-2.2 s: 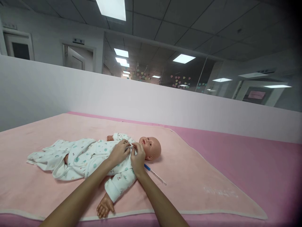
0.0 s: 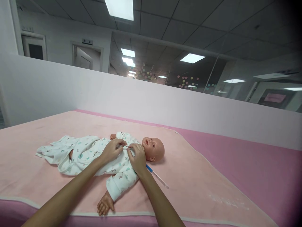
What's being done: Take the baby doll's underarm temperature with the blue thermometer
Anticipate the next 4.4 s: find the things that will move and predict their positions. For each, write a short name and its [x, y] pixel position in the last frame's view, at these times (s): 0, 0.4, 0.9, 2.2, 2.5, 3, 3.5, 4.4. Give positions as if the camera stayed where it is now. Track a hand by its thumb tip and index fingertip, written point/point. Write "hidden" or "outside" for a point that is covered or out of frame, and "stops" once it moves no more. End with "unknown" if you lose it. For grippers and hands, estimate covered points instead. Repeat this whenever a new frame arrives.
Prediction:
left hand: [121, 147]/[127, 146] [120, 148]/[126, 147] [122, 150]/[126, 149] [122, 150]/[125, 150] [121, 150]/[126, 148] [122, 150]/[126, 149] [123, 150]/[125, 150] [110, 153]/[113, 150]
right hand: [129, 149]/[128, 148] [129, 149]/[126, 148] [131, 148]/[130, 150] [130, 148]/[129, 149] [130, 148]/[130, 149] [130, 148]/[129, 149] [130, 148]/[128, 148] [116, 149]/[116, 150]

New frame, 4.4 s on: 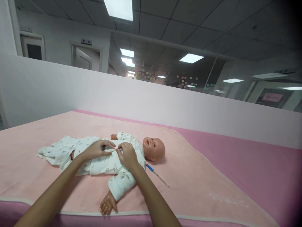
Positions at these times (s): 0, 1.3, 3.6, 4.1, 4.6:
blue-tipped thermometer: [158, 175] [158, 175] [155, 179] [159, 173] [139, 135]
right hand: [117, 149]/[118, 150] [118, 149]/[117, 150] [161, 179]/[164, 180] [165, 178]/[162, 181] [148, 137]/[143, 142]

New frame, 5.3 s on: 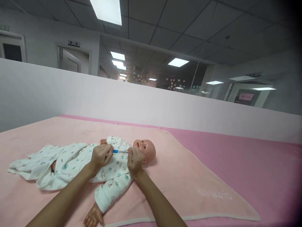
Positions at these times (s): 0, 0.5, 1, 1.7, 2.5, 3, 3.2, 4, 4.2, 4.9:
blue-tipped thermometer: [122, 151] [122, 152] [124, 151] [150, 170] [148, 174] [150, 180] stops
left hand: [111, 148]/[109, 155] [112, 148]/[109, 156] [112, 147]/[116, 145] [119, 148]/[120, 149] [128, 152]/[130, 153] [122, 151]/[125, 152] [124, 150]/[126, 153] [124, 152]/[128, 150] [125, 152]/[128, 149] [113, 155]/[114, 155]
right hand: [131, 151]/[127, 152] [129, 152]/[126, 151] [131, 143]/[136, 154] [159, 158]/[170, 175] [145, 168]/[149, 174] [127, 147]/[122, 147] [128, 152]/[124, 148] [128, 154]/[123, 148] [128, 155]/[123, 148] [129, 154]/[123, 151]

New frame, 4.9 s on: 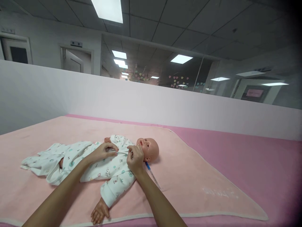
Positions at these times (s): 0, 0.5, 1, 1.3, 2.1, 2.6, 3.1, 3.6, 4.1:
left hand: [117, 153]/[118, 153] [112, 150]/[116, 154] [117, 152]/[121, 153] [117, 149]/[119, 150] [118, 152]/[121, 152] [118, 151]/[120, 151] [106, 154]/[106, 156] [106, 153]/[106, 154] [107, 158]/[106, 161]

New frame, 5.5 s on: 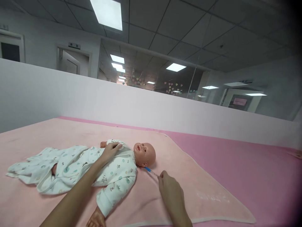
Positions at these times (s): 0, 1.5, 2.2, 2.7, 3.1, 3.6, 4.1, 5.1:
left hand: [122, 145]/[123, 149] [114, 145]/[116, 145] [122, 153]/[118, 145] [123, 153]/[118, 146] [122, 152]/[119, 144] [122, 152]/[119, 144] [122, 152]/[119, 145] [121, 147]/[121, 153]
right hand: [162, 177]/[161, 181] [125, 152]/[122, 154] [148, 143]/[148, 147] [150, 144]/[147, 138] [149, 145]/[144, 143] [149, 145]/[145, 145] [151, 144]/[146, 145] [125, 158]/[125, 162]

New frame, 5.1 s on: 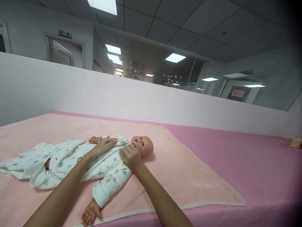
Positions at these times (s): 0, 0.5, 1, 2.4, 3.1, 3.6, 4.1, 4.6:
blue-tipped thermometer: hidden hidden hidden [132, 141] [150, 175] [151, 176] stops
left hand: [118, 140]/[118, 145] [117, 139]/[118, 143] [119, 143]/[119, 146] [118, 142]/[119, 141] [123, 146]/[128, 144] [121, 145]/[125, 142] [122, 146]/[126, 143] [123, 148]/[126, 145]
right hand: [122, 151]/[123, 155] [125, 143]/[126, 146] [126, 147]/[125, 148] [147, 139]/[145, 139] [153, 175]/[153, 173] [124, 149]/[123, 149] [129, 150]/[124, 150] [126, 149]/[123, 148]

